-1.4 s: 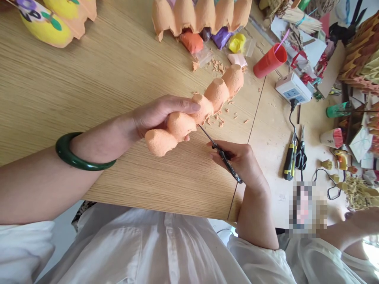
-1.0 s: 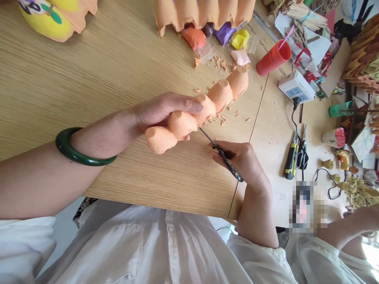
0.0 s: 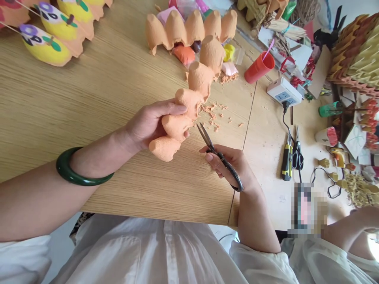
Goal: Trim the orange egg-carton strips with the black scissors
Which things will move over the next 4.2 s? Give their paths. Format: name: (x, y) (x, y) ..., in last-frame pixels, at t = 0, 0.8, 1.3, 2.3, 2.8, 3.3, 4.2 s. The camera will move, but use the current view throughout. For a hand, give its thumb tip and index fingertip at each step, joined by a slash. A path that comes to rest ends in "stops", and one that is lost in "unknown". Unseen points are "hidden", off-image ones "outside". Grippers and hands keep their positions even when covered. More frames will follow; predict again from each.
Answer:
orange egg-carton strip: (189, 102) (193, 105) (189, 101) (195, 123) (195, 124) (189, 114) (178, 95)
large black scissors: (214, 151) (212, 154) (211, 151) (219, 160) (219, 161) (214, 156) (210, 128)
left hand: (184, 110)/(192, 109) (191, 114)/(195, 111) (188, 111)/(193, 109) (194, 129)/(192, 135) (194, 131)/(192, 134) unknown
right hand: (203, 155)/(204, 162) (198, 154)/(199, 161) (203, 153)/(203, 164) (208, 165)/(206, 160) (207, 168)/(207, 162) (204, 159)/(204, 165) (209, 121)/(196, 124)

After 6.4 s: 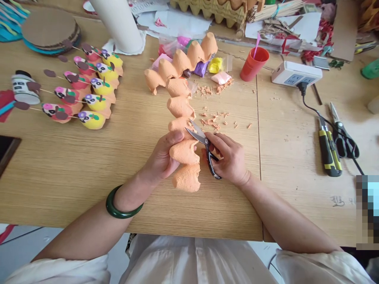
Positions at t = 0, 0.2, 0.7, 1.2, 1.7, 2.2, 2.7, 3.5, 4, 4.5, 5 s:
orange egg-carton strip: (181, 126) (180, 126) (183, 128) (185, 130) (186, 132) (184, 127) (178, 128) (171, 131) (176, 129) (167, 125) (165, 127)
large black scissors: (207, 145) (207, 144) (209, 145) (209, 143) (209, 144) (216, 141) (209, 146) (206, 147) (212, 140) (208, 148) (208, 149)
left hand: (186, 127)/(193, 131) (188, 126)/(193, 134) (190, 130)/(195, 136) (194, 136)/(196, 135) (195, 136)/(195, 133) (194, 135)/(191, 125) (179, 126)/(187, 127) (168, 118)/(176, 126) (172, 121)/(179, 117) (177, 126)/(184, 124) (182, 131)/(188, 123)
right hand: (206, 148)/(201, 137) (206, 147)/(201, 136) (205, 146)/(205, 138) (206, 144)/(204, 135) (209, 145)/(206, 138) (200, 142)/(211, 136) (197, 149)/(204, 142) (194, 154)/(200, 148) (211, 146)/(210, 137) (212, 152)/(207, 141) (217, 151)/(210, 139)

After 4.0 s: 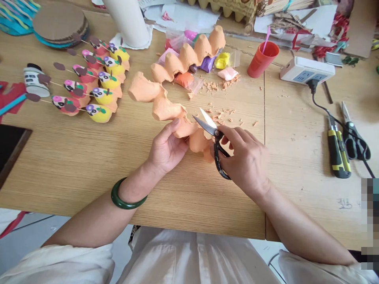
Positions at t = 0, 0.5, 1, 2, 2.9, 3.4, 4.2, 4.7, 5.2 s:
orange egg-carton strip: (181, 124) (173, 119) (172, 122) (188, 130) (197, 139) (189, 134) (178, 128) (180, 130) (180, 133)
large black scissors: (217, 136) (213, 145) (213, 145) (221, 134) (220, 136) (215, 141) (209, 151) stops
left hand: (178, 116)/(185, 112) (183, 120)/(190, 119) (189, 125)/(194, 119) (174, 112)/(194, 116) (195, 122)/(204, 128) unknown
right hand: (217, 142)/(215, 133) (217, 148)/(213, 137) (222, 147)/(216, 135) (208, 135)/(211, 139) (203, 145)/(208, 136) (208, 134)/(213, 153) (199, 148)/(211, 167) (196, 149)/(212, 167) (194, 155)/(213, 166)

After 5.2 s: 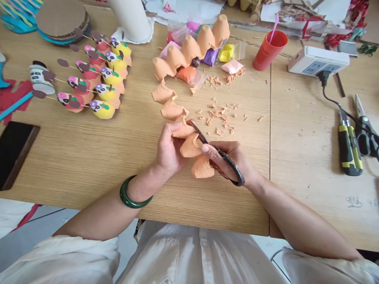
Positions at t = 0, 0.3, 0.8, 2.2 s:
orange egg-carton strip: (183, 129) (180, 127) (168, 116) (171, 118)
left hand: (180, 119)/(192, 115) (176, 117)/(185, 120) (172, 119)/(172, 107) (178, 122)/(175, 108)
right hand: (198, 150)/(217, 162) (200, 145)/(216, 158) (199, 153)/(223, 165) (197, 156)/(205, 170)

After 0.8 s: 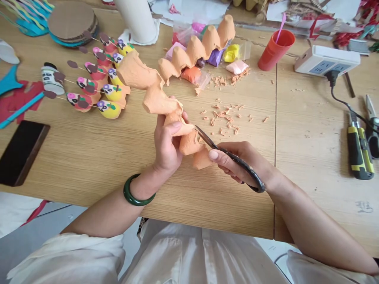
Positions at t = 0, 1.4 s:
right hand: (205, 154)/(228, 166) (202, 156)/(210, 171)

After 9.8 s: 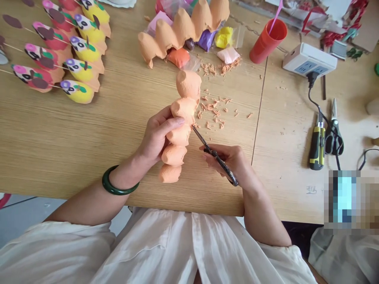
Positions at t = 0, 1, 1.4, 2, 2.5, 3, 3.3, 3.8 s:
orange egg-carton strip: (180, 131) (184, 134) (182, 135) (172, 137) (175, 134) (177, 130) (177, 132) (173, 135)
left hand: (187, 117)/(182, 121) (192, 122)/(188, 122) (189, 123)/(185, 122) (182, 118)/(181, 129) (184, 115)/(187, 118) (184, 113)/(185, 118) (184, 116)/(187, 119) (181, 115)/(187, 112)
right hand: (202, 155)/(200, 155) (203, 155)/(205, 161) (200, 156)/(205, 164) (214, 152)/(204, 166) (216, 150)/(203, 161) (204, 155)/(203, 158) (200, 158)/(201, 156) (211, 149)/(199, 162)

